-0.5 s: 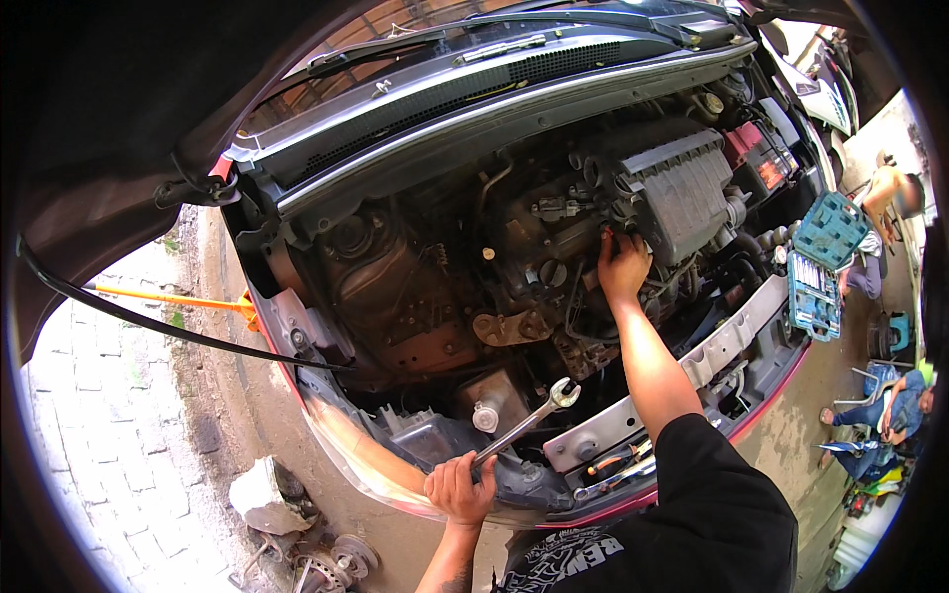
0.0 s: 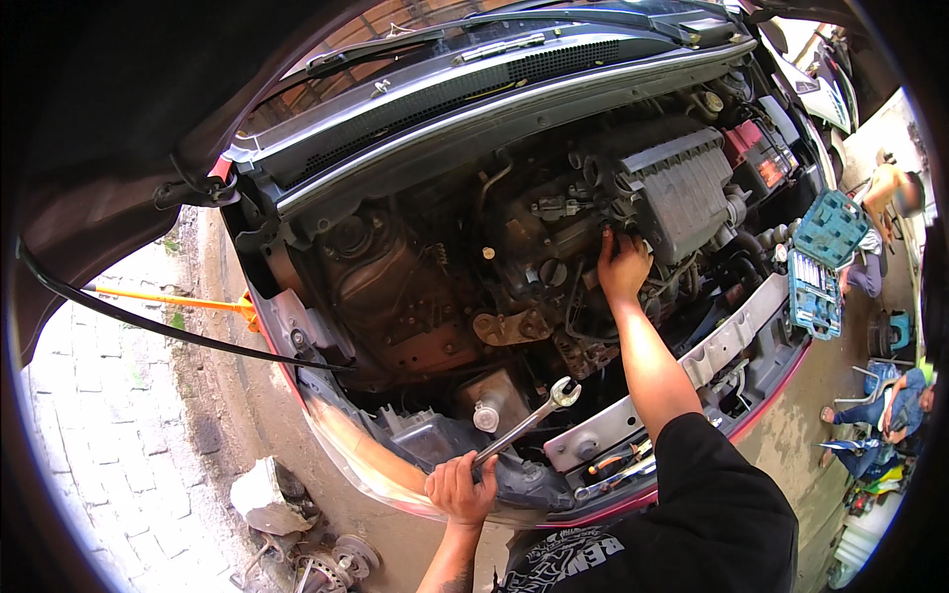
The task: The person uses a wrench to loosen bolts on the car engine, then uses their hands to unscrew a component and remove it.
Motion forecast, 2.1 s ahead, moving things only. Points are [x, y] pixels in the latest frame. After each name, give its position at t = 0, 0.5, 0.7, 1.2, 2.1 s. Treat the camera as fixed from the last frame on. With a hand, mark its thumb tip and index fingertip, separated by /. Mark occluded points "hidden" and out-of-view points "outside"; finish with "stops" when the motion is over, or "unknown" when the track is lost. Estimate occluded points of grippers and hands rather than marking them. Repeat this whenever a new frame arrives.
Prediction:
small dark cylindrical engine component: [614, 230] [615, 231] [614, 230] [619, 253] [711, 467]
right hand: [608, 234]/[616, 232] [607, 234]/[614, 233] [607, 234]/[613, 233] [622, 260]/[621, 256] [720, 468]/[705, 458]

